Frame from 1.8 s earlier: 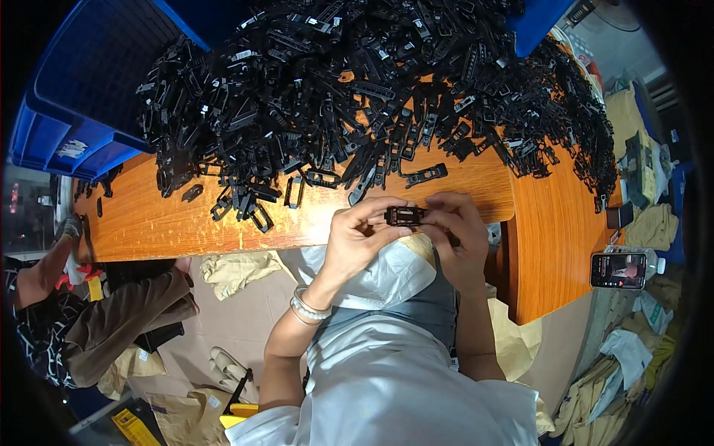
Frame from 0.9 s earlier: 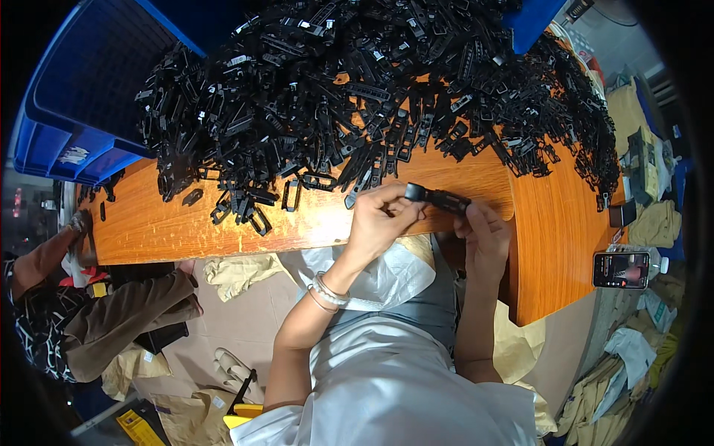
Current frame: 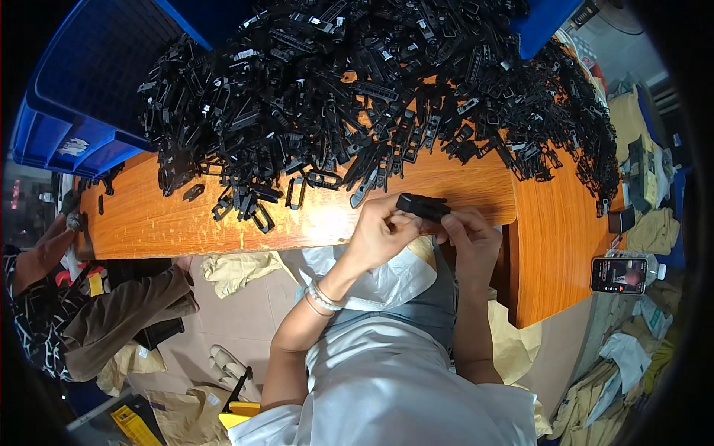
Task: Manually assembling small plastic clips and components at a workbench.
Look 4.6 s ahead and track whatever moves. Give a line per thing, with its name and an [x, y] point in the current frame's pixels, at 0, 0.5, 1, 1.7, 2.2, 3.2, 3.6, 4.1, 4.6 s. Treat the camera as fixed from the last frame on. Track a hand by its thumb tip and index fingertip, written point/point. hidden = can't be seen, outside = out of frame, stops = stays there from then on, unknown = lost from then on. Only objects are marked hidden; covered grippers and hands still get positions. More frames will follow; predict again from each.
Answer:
black plastic clip assembly: [425, 207] [404, 210] [440, 198] [421, 213] [402, 226] [371, 260] hidden hidden hidden
long black clip lever: hidden hidden hidden [366, 154] [400, 202] hidden hidden hidden hidden
black plastic clip body: [325, 180] [325, 180] [325, 180] [325, 180] [325, 180] [325, 180] [326, 174] [332, 189] [399, 215]
small black clip insert: hidden hidden hidden hidden hidden hidden hidden [439, 169] [417, 204]
left hand: [419, 217]/[425, 208] [417, 216]/[419, 225] [339, 123]/[353, 116] [351, 137]/[370, 133] [393, 218]/[398, 200] [336, 205]/[337, 198] [322, 189]/[324, 178] [338, 199]/[332, 185] [397, 228]/[401, 202]
right hand: [445, 217]/[443, 215] [427, 223]/[426, 207] [464, 208]/[457, 194] [444, 208]/[435, 191] [416, 234]/[422, 209] [390, 258]/[384, 245] [473, 169]/[470, 159] [446, 177]/[449, 159] [421, 213]/[419, 188]

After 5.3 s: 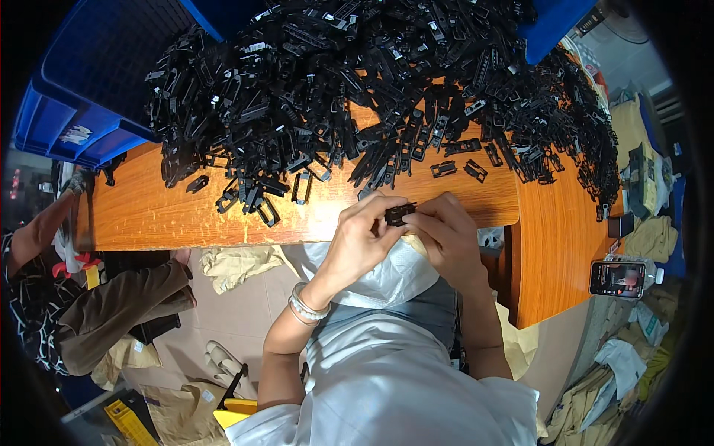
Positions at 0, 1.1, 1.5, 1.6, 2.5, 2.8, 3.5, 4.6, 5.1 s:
black plastic clip body: [400, 214] [426, 202] [428, 192] [417, 194] [388, 204] [403, 200] [412, 199] hidden hidden
black plastic clip cover: hidden hidden [342, 142] [360, 171] hidden hidden hidden hidden hidden
left hand: [400, 226]/[402, 203] [347, 132]/[340, 131] [342, 156]/[338, 153] [360, 184]/[357, 173] [393, 210]/[394, 212] [372, 94]/[379, 84] [371, 194]/[400, 159] [315, 188]/[310, 184] [311, 194]/[302, 190]
right hand: [415, 227]/[411, 215] [441, 208]/[437, 203] [440, 202]/[435, 196] [435, 199]/[427, 195] [407, 214]/[406, 198] [425, 209]/[421, 195] [432, 208]/[431, 188] [401, 245]/[393, 234] [439, 173]/[437, 159]

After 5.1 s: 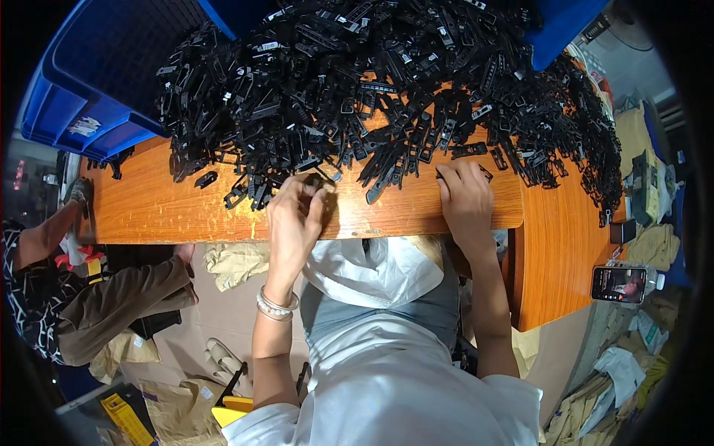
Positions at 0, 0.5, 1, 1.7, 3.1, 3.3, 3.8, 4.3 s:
black plastic clip body: [316, 182] [391, 208] [408, 205] [406, 192] [411, 194] [409, 202] [409, 196] [403, 208]
long black clip lever: hidden hidden hidden hidden hidden hidden [357, 128] [395, 193]
left hand: [320, 192]/[311, 188] [379, 221]/[381, 190] [369, 176]/[368, 164] [365, 186]/[363, 186] [387, 162]/[392, 172] [358, 121]/[356, 117] [344, 114]/[337, 126] [394, 217]/[390, 187]
right hand: [446, 176]/[444, 162] [413, 223]/[410, 208] [415, 225]/[415, 213] [423, 197]/[416, 196] [426, 205]/[421, 194] [432, 204]/[426, 197] [424, 204]/[421, 199] [418, 217]/[424, 203]

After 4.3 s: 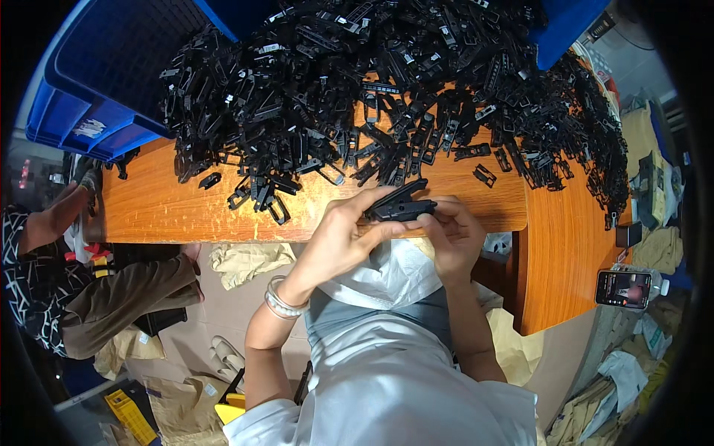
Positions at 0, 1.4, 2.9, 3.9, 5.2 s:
black plastic clip body: [331, 174] [346, 180] [508, 194] [469, 194] [432, 195]
small black clip insert: [485, 175] [469, 178] hidden hidden hidden
black plastic clip cover: [472, 151] [472, 151] [475, 148] [447, 184] hidden
left hand: [396, 219]/[392, 188] [348, 188]/[335, 167] [463, 164]/[465, 160] [440, 192]/[444, 189] [443, 195]/[439, 207]
right hand: [420, 219]/[427, 205] [473, 189]/[475, 186] [510, 210]/[508, 205] [488, 195]/[480, 196] [455, 199]/[454, 191]

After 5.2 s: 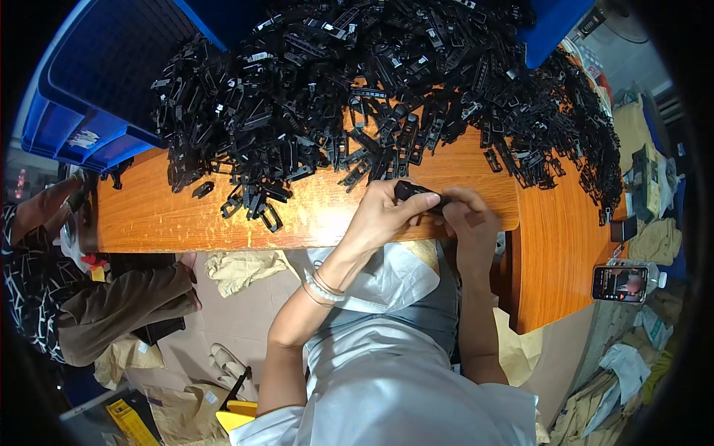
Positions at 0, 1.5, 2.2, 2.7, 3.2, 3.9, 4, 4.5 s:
black plastic clip body: [422, 198] [433, 202] [398, 226] [388, 233] hidden hidden hidden hidden
long black clip lever: hidden [383, 166] [396, 210] hidden hidden hidden hidden hidden
black plastic clip assembly: hidden hidden hidden hidden hidden [407, 209] [407, 211] [441, 203]
left hand: [433, 198]/[430, 210] [387, 173]/[391, 151] [394, 237]/[397, 200] [383, 236]/[391, 214] [374, 117]/[363, 119] [407, 226]/[407, 197] [407, 227]/[407, 199] [403, 140]/[399, 140]
right hand: [445, 202]/[444, 193] [457, 205]/[448, 199] [415, 233]/[420, 205] [412, 242]/[406, 218] [480, 185]/[481, 182] [427, 209]/[425, 196] [423, 211]/[420, 197] [446, 219]/[446, 207]

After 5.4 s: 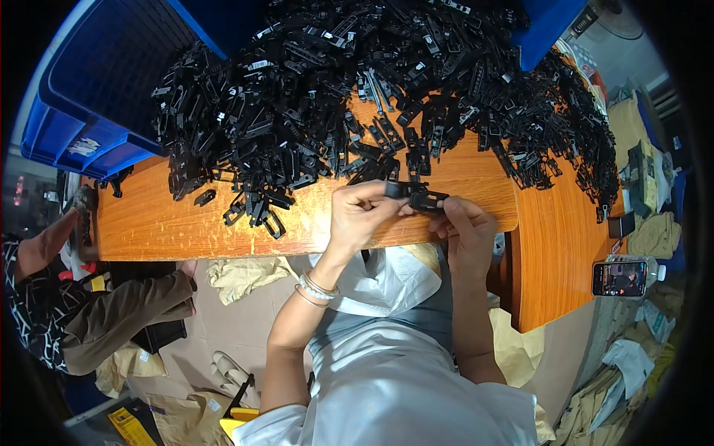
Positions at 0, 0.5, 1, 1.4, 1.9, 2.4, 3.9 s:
black plastic clip assembly: [430, 201] [409, 197] [450, 193] [442, 197] [396, 224] [406, 219] hidden
long black clip lever: hidden hidden hidden hidden [408, 186] [400, 203] hidden
left hand: [397, 204]/[405, 197] [411, 207]/[412, 201] [405, 119]/[408, 116] [387, 96]/[388, 94] [390, 201]/[398, 181] [389, 236]/[393, 200] [327, 196]/[326, 181]
right hand: [447, 199]/[437, 201] [428, 209]/[428, 202] [470, 199]/[461, 188] [462, 202]/[455, 190] [419, 222]/[415, 204] [429, 221]/[429, 200] [500, 173]/[503, 167]

